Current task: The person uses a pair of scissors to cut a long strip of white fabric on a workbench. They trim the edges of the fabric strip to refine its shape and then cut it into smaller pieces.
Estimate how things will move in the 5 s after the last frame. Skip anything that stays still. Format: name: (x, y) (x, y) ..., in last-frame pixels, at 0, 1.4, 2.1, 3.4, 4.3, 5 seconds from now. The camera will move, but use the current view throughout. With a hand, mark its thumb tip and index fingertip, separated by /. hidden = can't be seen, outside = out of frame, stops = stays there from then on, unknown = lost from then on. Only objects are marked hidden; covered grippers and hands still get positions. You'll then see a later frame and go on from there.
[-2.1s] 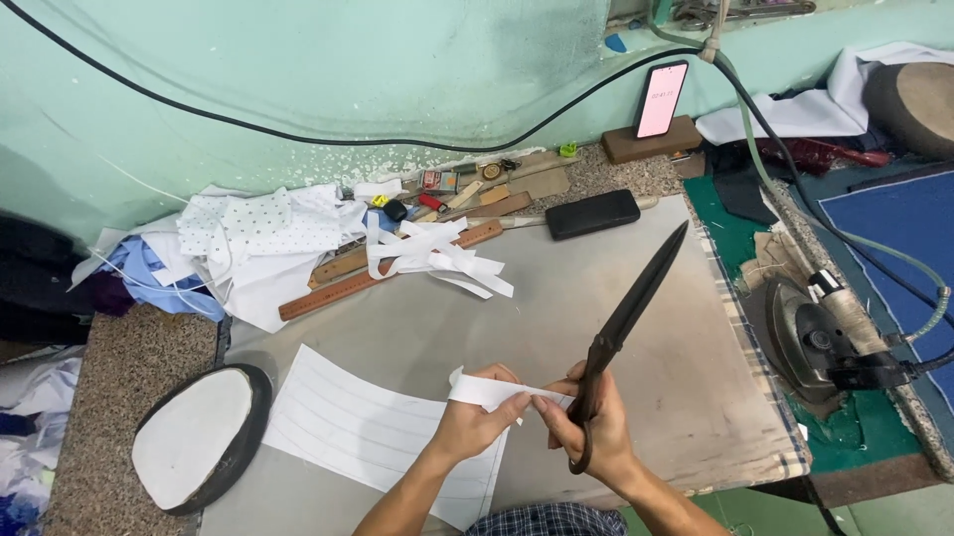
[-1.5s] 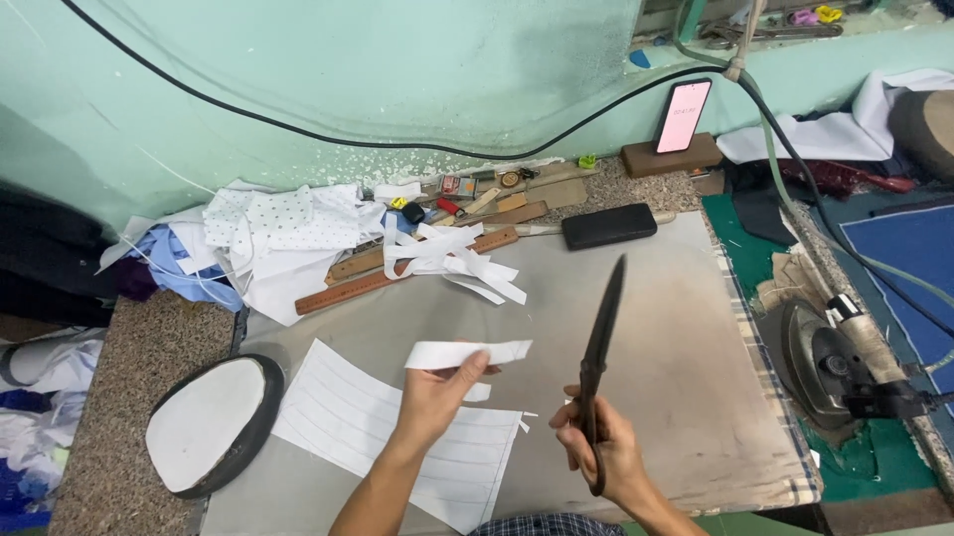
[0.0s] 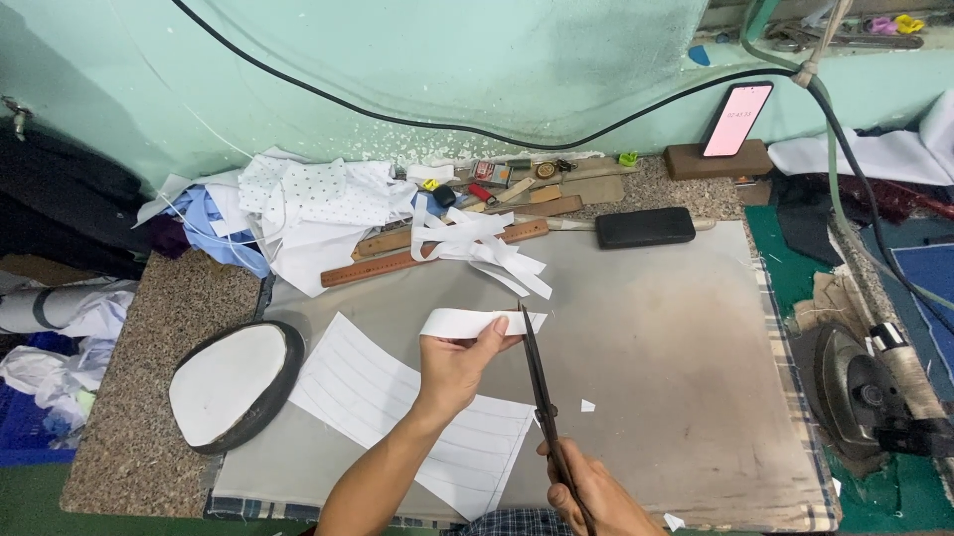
right hand: (548, 484)/(538, 464) (555, 447)/(537, 469) (555, 463)/(534, 478) (550, 490)/(538, 441) (554, 480)/(540, 470) (550, 477)/(541, 467)

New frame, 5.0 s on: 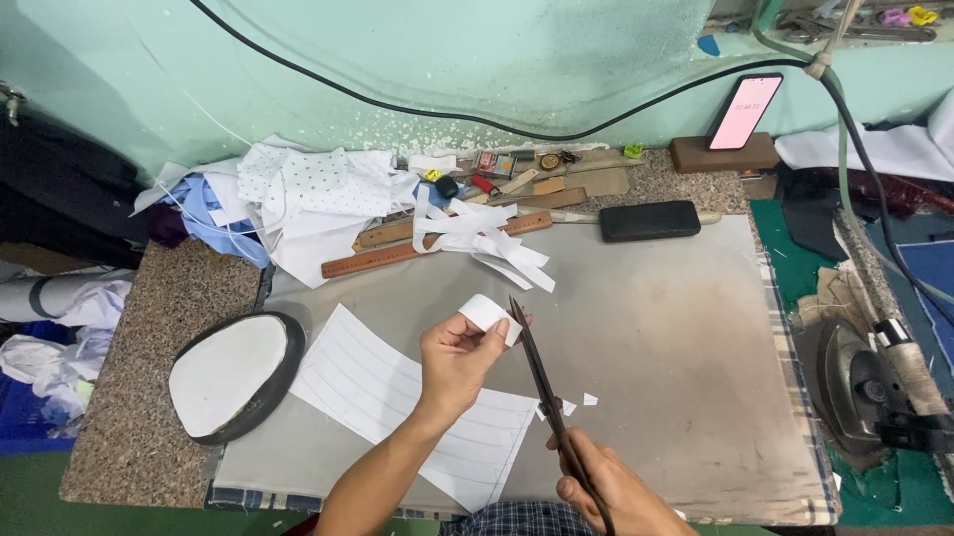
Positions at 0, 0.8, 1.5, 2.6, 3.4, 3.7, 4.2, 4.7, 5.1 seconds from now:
left hand: (506, 325)/(510, 318) (505, 325)/(506, 323) (506, 322)/(508, 319) (507, 324)/(506, 325) (506, 324)/(506, 326) stops
right hand: (552, 471)/(543, 461) (560, 470)/(547, 464) (565, 471)/(553, 455) (565, 470)/(559, 457) (567, 467)/(556, 462) (565, 469)/(560, 460) (575, 473)/(560, 459) (574, 474)/(561, 457) (566, 473)/(561, 456)

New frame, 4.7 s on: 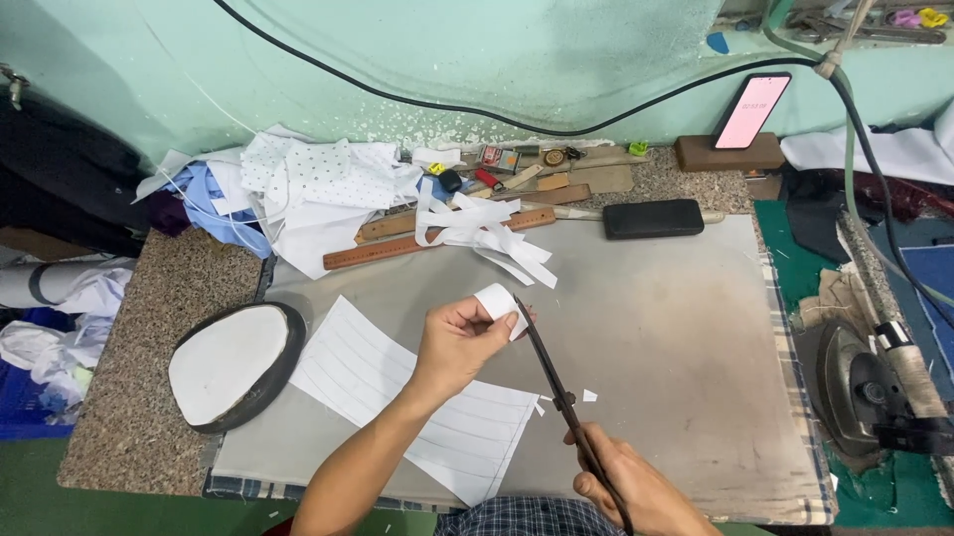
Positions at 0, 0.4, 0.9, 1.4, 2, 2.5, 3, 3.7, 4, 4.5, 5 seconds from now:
large dark tailor's scissors: (563, 402) (563, 401) (563, 400) (534, 407) (539, 403) (539, 402) (549, 402) stops
long curved white fabric strip: (498, 304) (497, 303) (497, 303) (468, 311) (466, 309) (466, 309) (468, 304) stops
left hand: (516, 318)/(508, 331) (515, 318)/(512, 327) (513, 318)/(508, 330) (481, 313)/(488, 310) (481, 312)/(487, 306) (482, 311)/(489, 306) (483, 309)/(484, 306) (486, 311)/(487, 309) (487, 312)/(489, 306) (489, 311)/(491, 316) (491, 311)/(492, 318)
right hand: (575, 469)/(563, 452) (567, 467)/(563, 450) (576, 466)/(566, 454) (534, 486)/(519, 460) (553, 467)/(536, 457) (548, 465)/(537, 461) (567, 461)/(543, 459) (560, 464)/(551, 453) (560, 465)/(556, 461) (572, 467)/(560, 452) (568, 464)/(562, 460)

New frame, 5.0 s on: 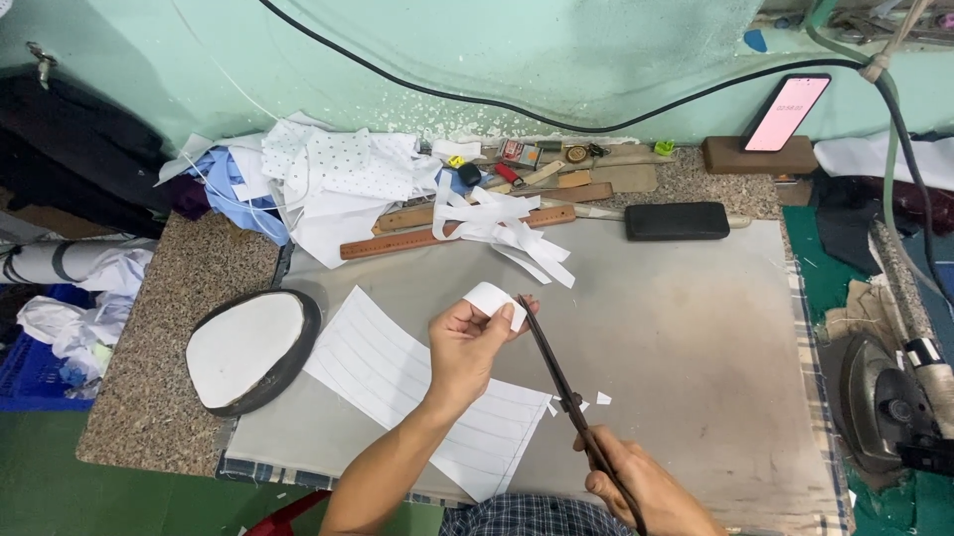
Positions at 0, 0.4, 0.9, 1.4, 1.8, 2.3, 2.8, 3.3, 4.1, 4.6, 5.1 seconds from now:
large dark tailor's scissors: (571, 404) (593, 375) (556, 394) (655, 341) (639, 341) (578, 392) (563, 400) (565, 400) (562, 401) (566, 403) (678, 459)
long curved white fabric strip: (493, 301) (506, 323) (485, 315) (540, 371) (573, 398) (541, 340) (532, 332) (530, 336) (530, 340) (532, 335) (386, 303)
left hand: (511, 308)/(511, 315) (512, 324)/(531, 336) (495, 321)/(510, 317) (558, 386)/(574, 404) (607, 421)/(606, 392) (546, 317)/(547, 323) (535, 309)/(536, 323) (534, 312)/(533, 324) (533, 312)/(533, 326) (530, 316)/(528, 326) (404, 284)/(410, 275)
right hand: (581, 466)/(575, 461) (565, 443)/(571, 411) (559, 462)/(543, 427) (584, 389)/(617, 366) (613, 423)/(625, 386) (589, 455)/(570, 456) (573, 470)/(556, 457) (572, 468)/(556, 456) (571, 469)/(554, 454) (573, 466)/(559, 457) (669, 505)/(659, 500)

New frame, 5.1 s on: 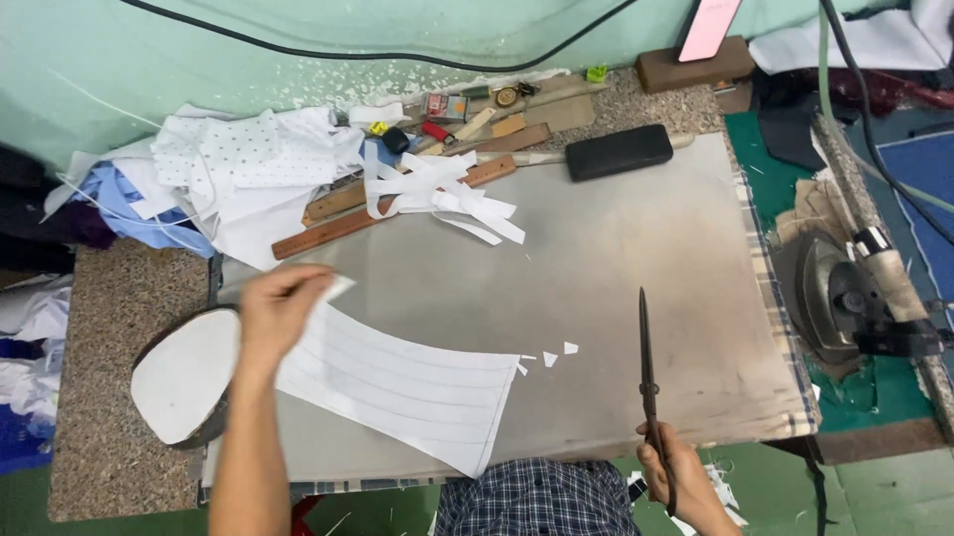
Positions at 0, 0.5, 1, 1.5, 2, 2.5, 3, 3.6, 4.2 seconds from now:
large dark tailor's scissors: (648, 393) (708, 473) (710, 472) (659, 449) (668, 453) (673, 459) (664, 469) (603, 455) (591, 407)
long curved white fabric strip: (328, 301) (487, 308) (487, 308) (487, 308) (488, 305) (527, 342) (571, 391) (569, 365) (567, 356)
small white fabric scrap: (550, 359) (550, 359) (669, 435) hidden hidden hidden hidden hidden hidden
left hand: (329, 283)/(333, 272) (604, 321)/(600, 303) (652, 442)/(646, 403) (611, 352)/(602, 313) (562, 315)/(559, 295) (538, 347)/(522, 351) (567, 387)/(563, 402) (572, 336)/(577, 300) (572, 337)/(578, 300)
right hand: (645, 439)/(635, 435) (707, 508)/(690, 514) (714, 519)/(708, 513) (673, 489)/(663, 496) (679, 490)/(659, 495) (685, 497)/(666, 498) (673, 512)/(652, 515) (614, 493)/(591, 492) (583, 429)/(579, 445)

